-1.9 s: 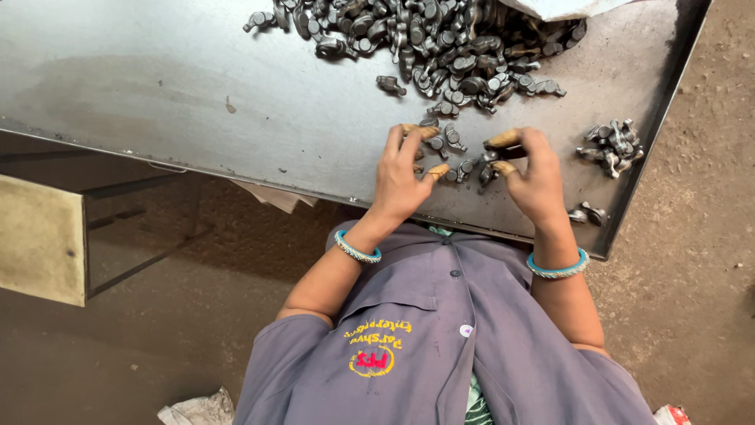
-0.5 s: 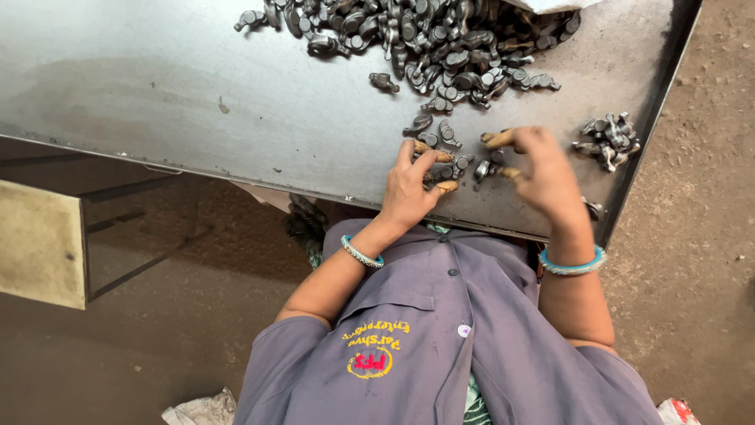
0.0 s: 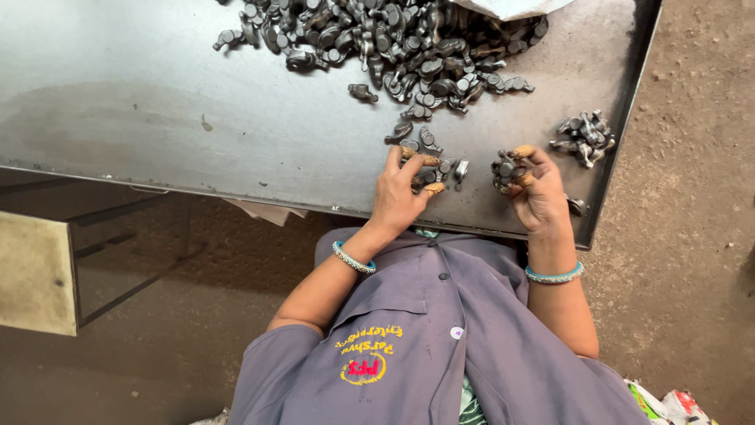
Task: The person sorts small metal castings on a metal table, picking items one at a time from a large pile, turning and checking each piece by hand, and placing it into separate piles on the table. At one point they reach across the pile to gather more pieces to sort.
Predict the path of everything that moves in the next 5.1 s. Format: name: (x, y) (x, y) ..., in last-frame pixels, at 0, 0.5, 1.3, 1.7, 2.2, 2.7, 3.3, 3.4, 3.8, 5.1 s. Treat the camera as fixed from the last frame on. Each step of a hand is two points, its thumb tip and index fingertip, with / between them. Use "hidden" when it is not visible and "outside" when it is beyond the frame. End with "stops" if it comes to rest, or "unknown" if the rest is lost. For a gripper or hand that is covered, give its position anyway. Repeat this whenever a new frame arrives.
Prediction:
small dark metal casting: (505, 171) (465, 189) hidden hidden hidden hidden hidden hidden hidden hidden
small dark metal casting: (461, 171) (461, 171) (482, 171) (453, 185) hidden hidden hidden hidden hidden hidden
small dark metal casting: (446, 168) (446, 168) (446, 168) (446, 168) (441, 165) (462, 161) hidden hidden hidden hidden
small dark metal casting: (400, 131) (400, 131) (400, 131) (400, 131) (400, 131) (400, 131) (371, 124) (373, 121) (358, 121) (398, 138)
left hand: (434, 186)/(429, 160) (425, 179)/(417, 153) (422, 180)/(422, 155) (418, 181)/(416, 159) (419, 179)/(415, 156) (416, 175)/(417, 152) (382, 162)/(360, 125) (384, 160)/(362, 117) (371, 155)/(351, 118) (401, 184)/(404, 157)
right hand: (514, 160)/(517, 148) (474, 180)/(469, 168) (491, 166)/(489, 154) (464, 185)/(458, 167) (451, 167)/(446, 145) (471, 163)/(474, 150) (408, 151)/(420, 116) (415, 144)/(423, 123) (433, 148)/(442, 131) (441, 161)/(441, 149)

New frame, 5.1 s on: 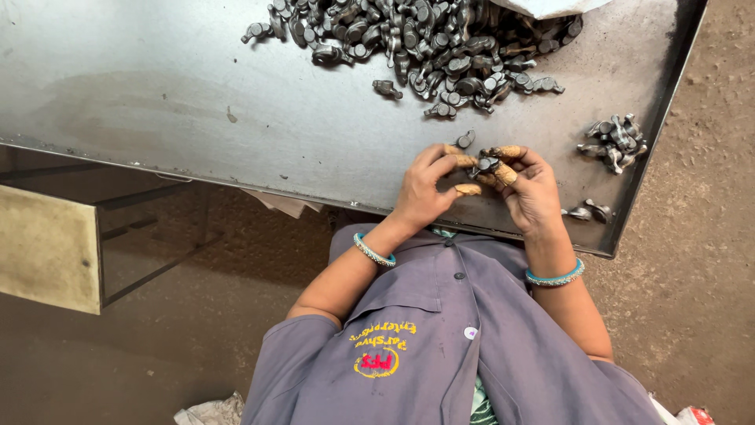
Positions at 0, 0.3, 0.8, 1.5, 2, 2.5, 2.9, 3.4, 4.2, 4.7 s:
small dark metal casting: (485, 164) (478, 167) (525, 93) hidden hidden hidden hidden hidden hidden hidden
small dark metal casting: (465, 139) (465, 139) (465, 139) (480, 153) (457, 178) hidden hidden hidden hidden hidden
small dark metal casting: hidden (444, 159) (444, 159) (444, 159) (444, 159) (436, 172) (461, 148) (462, 163) hidden hidden
small dark metal casting: hidden hidden hidden hidden hidden hidden hidden hidden (478, 107) (509, 141)
left hand: (463, 185)/(471, 159) (456, 178)/(460, 161) (445, 175)/(436, 161) (432, 159)/(427, 138) (422, 157)/(417, 135) (419, 156)/(413, 136) (454, 160)/(450, 146) (461, 144)/(464, 141) (456, 142)/(453, 93) (466, 156)/(468, 112)
right hand: (502, 164)/(502, 151) (496, 161)/(492, 151) (515, 122)/(529, 103) (491, 156)/(490, 138) (464, 172)/(462, 157) (439, 173)/(446, 163) (481, 150)/(486, 137) (479, 153)/(481, 148) (480, 117)/(491, 103) (513, 151)/(531, 121)

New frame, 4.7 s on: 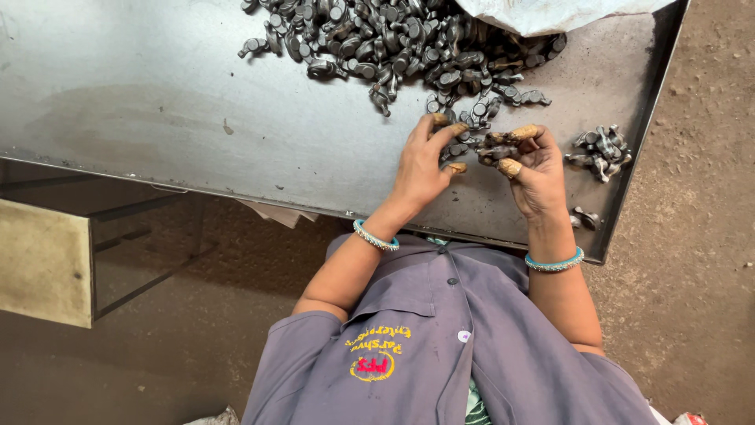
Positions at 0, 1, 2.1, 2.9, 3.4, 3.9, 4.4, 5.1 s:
small dark metal casting: (455, 150) (481, 171) hidden hidden hidden hidden hidden hidden
small dark metal casting: hidden hidden (527, 149) (496, 172) hidden hidden hidden hidden
small dark metal casting: hidden (488, 116) (488, 116) (488, 116) (486, 136) (512, 152) hidden hidden
small dark metal casting: hidden hidden hidden hidden hidden (481, 137) (481, 137) (473, 161)
left hand: (459, 166)/(461, 125) (465, 174)/(465, 155) (463, 160)/(456, 127) (461, 171)/(442, 125) (455, 171)/(442, 124) (453, 156)/(442, 116) (452, 163)/(443, 131) (453, 172)/(447, 142)
right hand: (503, 162)/(519, 134) (491, 168)/(495, 158) (510, 158)/(545, 142) (500, 173)/(498, 157) (493, 156)/(489, 125) (524, 155)/(520, 139) (501, 144)/(517, 105) (492, 163)/(493, 151)

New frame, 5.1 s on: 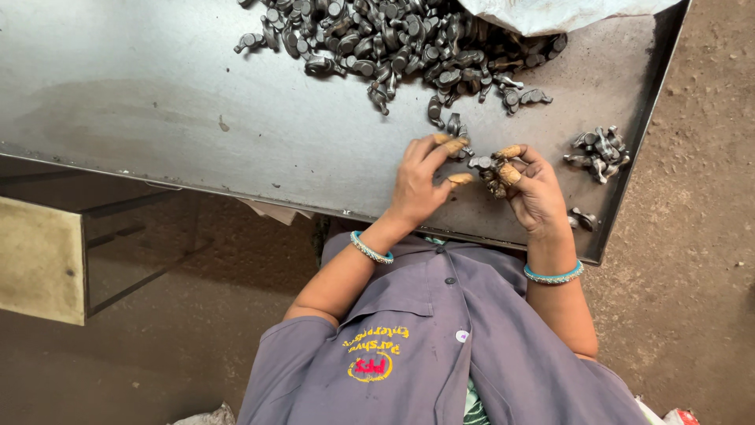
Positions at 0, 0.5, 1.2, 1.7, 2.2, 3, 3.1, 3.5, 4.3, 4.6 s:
small dark metal casting: hidden (443, 167) (472, 174) (473, 169) hidden hidden hidden hidden hidden hidden
small dark metal casting: hidden hidden hidden hidden hidden (454, 155) (464, 156) (507, 168) hidden hidden
small dark metal casting: hidden hidden hidden hidden hidden hidden hidden hidden (447, 170) (462, 160)
small dark metal casting: hidden hidden hidden hidden hidden hidden hidden hidden (427, 170) (445, 172)
left hand: (465, 176)/(460, 143) (463, 171)/(457, 151) (454, 181)/(465, 157) (460, 186)/(458, 175) (447, 179)/(435, 109) (435, 172)/(439, 119) (440, 174)/(447, 121) (447, 180)/(456, 131) (412, 186)/(423, 153) (417, 185)/(420, 160)
right hand: (506, 166)/(506, 153) (524, 138)/(547, 112) (499, 174)/(502, 161) (486, 171)/(494, 164) (486, 195)/(489, 168) (477, 158)/(461, 139) (482, 161)/(475, 143) (513, 178)/(527, 157) (440, 191)/(450, 150) (462, 174)/(471, 148)

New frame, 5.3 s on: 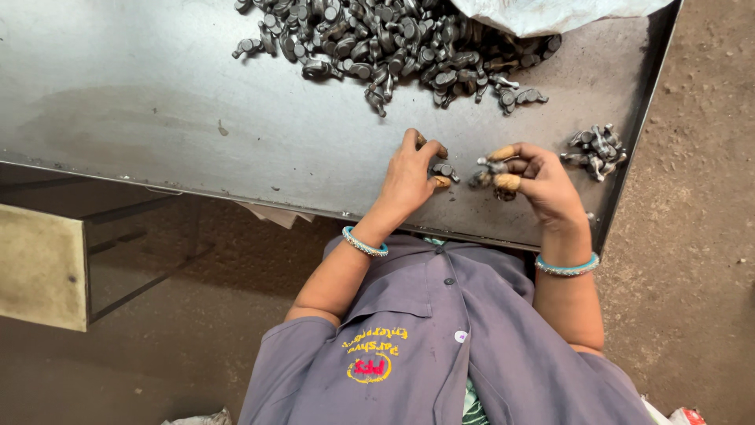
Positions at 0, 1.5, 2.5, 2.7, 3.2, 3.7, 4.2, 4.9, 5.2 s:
small dark metal casting: (444, 170) (461, 192) (434, 171) (433, 177) (455, 185) hidden hidden hidden hidden
bunch of dark metal castings: hidden hidden (387, 95) (387, 95) (387, 95) (394, 108) (401, 162) (370, 195) (370, 195)
small dark metal casting: hidden hidden hidden hidden hidden hidden (439, 176) (442, 213) (438, 217)
left hand: (439, 182)/(442, 154) (441, 185)/(437, 157) (424, 194)/(413, 166) (418, 188)/(421, 172) (422, 178)/(417, 163) (378, 120)/(399, 56) (393, 179)/(409, 122) (404, 199)/(409, 179) (410, 207)/(414, 188)
right hand: (497, 178)/(491, 155) (476, 188)/(470, 182) (445, 167)/(451, 157) (447, 173)/(447, 161) (453, 172)/(457, 168) (429, 134)/(429, 93) (434, 191)/(442, 163) (442, 220)/(447, 204) (441, 226)/(444, 214)

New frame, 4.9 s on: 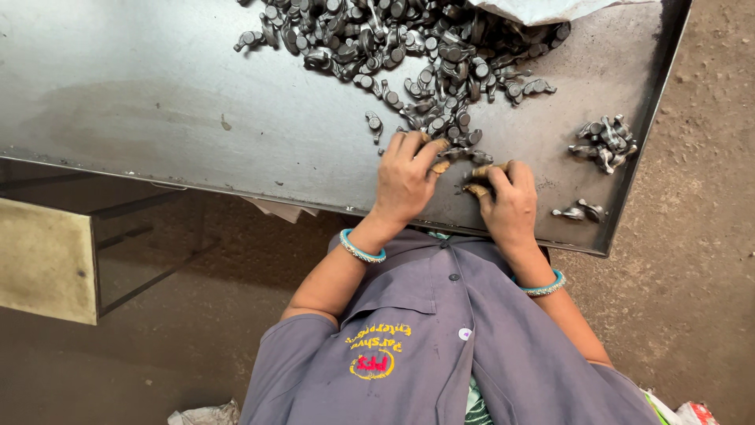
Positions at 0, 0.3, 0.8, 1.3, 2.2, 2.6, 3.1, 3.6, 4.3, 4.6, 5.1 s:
small dark metal casting: (474, 182) (470, 186) (508, 173) (520, 185) hidden hidden hidden hidden hidden hidden hidden
small dark metal casting: (478, 157) (478, 157) (478, 157) (478, 157) (527, 158) (509, 192) hidden hidden hidden hidden hidden
small dark metal casting: hidden hidden hidden hidden hidden hidden (505, 162) (496, 176) hidden hidden hidden
small dark metal casting: hidden hidden hidden hidden hidden (495, 144) (495, 144) (495, 144) (501, 142) (526, 158) (557, 76)
left hand: (436, 166)/(444, 142) (442, 174)/(449, 152) (449, 166)/(453, 149) (459, 159)/(465, 149) (464, 160)/(467, 153) (465, 158)/(467, 149) (484, 161)/(491, 155) (488, 164)/(489, 167) (472, 163)/(474, 162) (472, 163)/(475, 161) (438, 162)/(409, 127)
right hand: (474, 189)/(481, 171) (473, 196)/(478, 183) (520, 166)/(515, 153) (516, 191)/(517, 172) (541, 165)/(526, 140) (520, 190)/(516, 177) (525, 171)/(520, 145) (512, 175)/(518, 164) (492, 149)/(518, 131) (537, 150)/(527, 140) (549, 121)/(555, 95)

